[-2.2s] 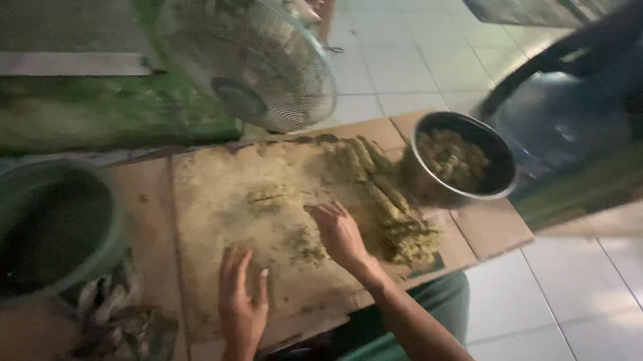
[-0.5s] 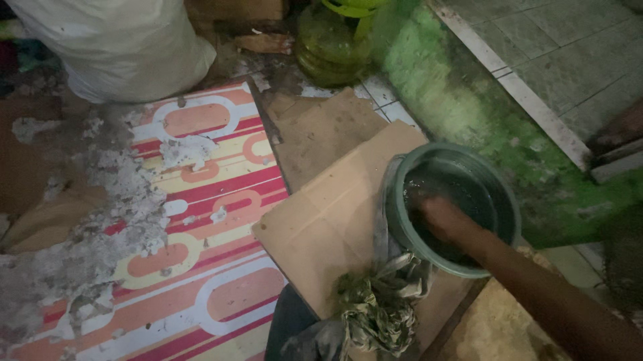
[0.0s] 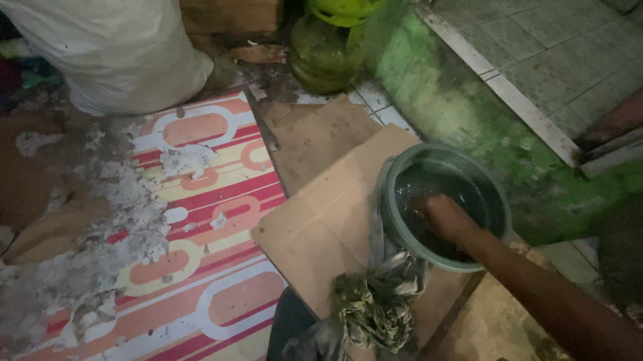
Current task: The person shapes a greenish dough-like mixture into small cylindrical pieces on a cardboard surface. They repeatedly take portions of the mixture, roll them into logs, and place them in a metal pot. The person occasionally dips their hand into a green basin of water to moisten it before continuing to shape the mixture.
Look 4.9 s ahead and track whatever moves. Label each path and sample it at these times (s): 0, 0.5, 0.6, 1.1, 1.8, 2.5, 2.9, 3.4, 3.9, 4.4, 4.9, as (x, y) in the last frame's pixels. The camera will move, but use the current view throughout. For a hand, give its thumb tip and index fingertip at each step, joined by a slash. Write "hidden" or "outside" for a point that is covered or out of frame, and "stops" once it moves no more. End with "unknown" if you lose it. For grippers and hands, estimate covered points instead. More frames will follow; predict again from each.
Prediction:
crumpled greenish rag: (374, 313) (374, 313) (374, 313) (374, 313) (374, 313) (339, 294) (345, 299) stops
right hand: (412, 212)/(398, 200) (434, 206)/(427, 190) (429, 204)/(435, 201) (465, 185)/(453, 176) (481, 222)/(470, 202) (330, 296)/(330, 257) (428, 332)/(432, 321) outside outside outside outside

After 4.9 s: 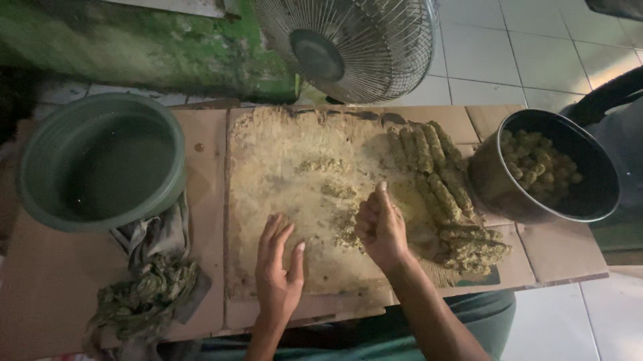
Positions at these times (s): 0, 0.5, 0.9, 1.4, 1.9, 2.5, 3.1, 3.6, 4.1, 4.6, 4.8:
small greenish dough portion: hidden hidden hidden (362, 196) (375, 199) (379, 209) (390, 209) (387, 198) (393, 221) (386, 221) (387, 223)
right hand: (385, 185)/(381, 210) (383, 203)/(374, 202) (525, 171)/(483, 155) (352, 199)/(352, 186) (363, 199)/(362, 187) (382, 211)/(374, 199) (373, 205)/(369, 195) (377, 195)/(371, 186) (403, 188)/(398, 212) (392, 199)/(385, 214) (396, 197)/(388, 220)

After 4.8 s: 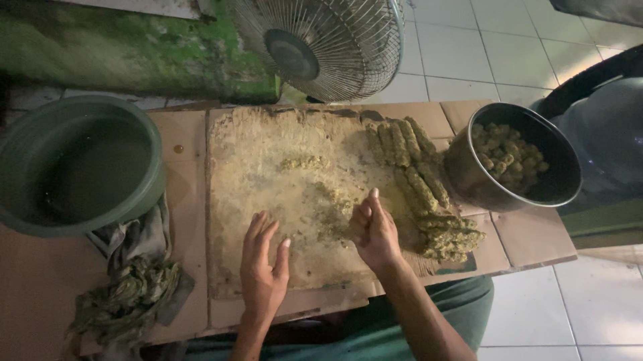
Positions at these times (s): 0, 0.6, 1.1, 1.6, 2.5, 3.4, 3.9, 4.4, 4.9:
small greenish dough portion: hidden hidden (352, 196) (361, 197) (375, 216) hidden hidden hidden hidden
small greenish dough portion: hidden hidden hidden hidden hidden (354, 192) (354, 191) (357, 208) (384, 212)
right hand: (375, 192)/(369, 214) (369, 176)/(369, 175) (339, 196)/(336, 184) (382, 185)/(363, 185) (389, 191)/(379, 214) (340, 193)/(341, 184) (348, 189)/(343, 181) (359, 187)/(362, 200) (391, 190)/(384, 206)

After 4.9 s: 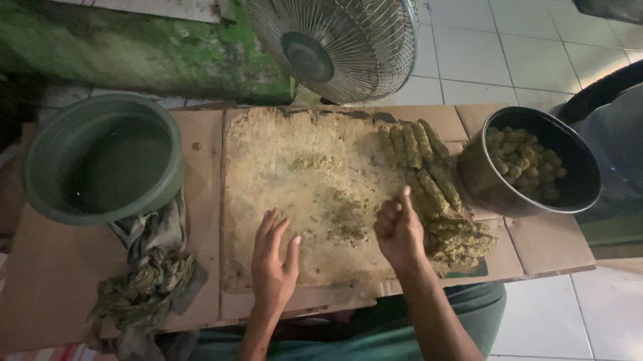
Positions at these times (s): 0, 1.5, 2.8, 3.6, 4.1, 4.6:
small greenish dough portion: hidden (347, 221) (361, 217) (373, 218) (370, 198) (364, 207)
right hand: (402, 191)/(395, 207) (352, 232)/(338, 221) (366, 218)/(353, 214) (387, 230)/(368, 217) (383, 186)/(371, 188) (368, 176)/(369, 200)

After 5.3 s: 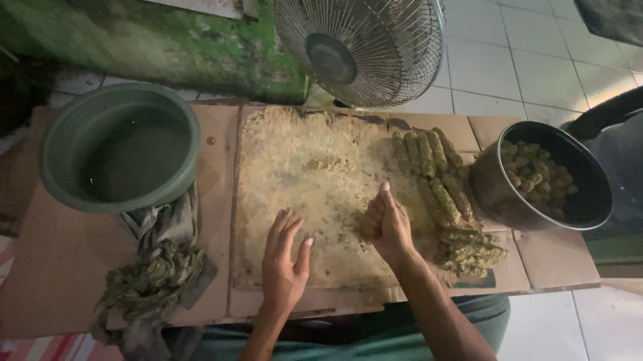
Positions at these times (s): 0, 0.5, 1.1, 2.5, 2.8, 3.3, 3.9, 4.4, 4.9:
short strip of greenish dough: (332, 164) (332, 164) (332, 164) (385, 213) (390, 212) (395, 220) hidden hidden hidden
small greenish dough portion: (379, 214) (382, 207) (403, 211) hidden hidden hidden hidden hidden hidden
left hand: (309, 240)/(301, 219) (308, 241)/(302, 219) (307, 240)/(299, 219) (320, 248)/(308, 218) stops
right hand: (388, 186)/(388, 210) (385, 192)/(384, 198) (426, 183)/(425, 200) (383, 207)/(379, 194) (404, 189)/(387, 201) (412, 193)/(405, 208) (360, 213)/(361, 199) (371, 208)/(370, 195) (405, 196)/(380, 204)

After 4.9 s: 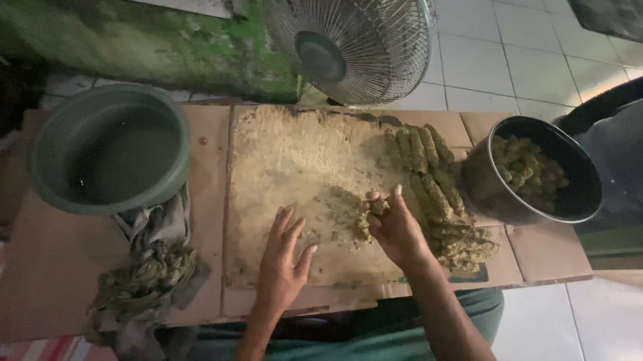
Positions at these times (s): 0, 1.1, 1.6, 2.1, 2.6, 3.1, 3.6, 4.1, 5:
small greenish dough portion: (379, 208) (468, 191) hidden hidden hidden hidden hidden hidden hidden
right hand: (398, 192)/(373, 201) (501, 179)/(463, 171) (358, 204)/(358, 191) (368, 206)/(367, 193) (392, 187)/(387, 212) (392, 196)/(388, 212) (428, 171)/(421, 177) (358, 206)/(358, 194) (387, 186)/(386, 209)

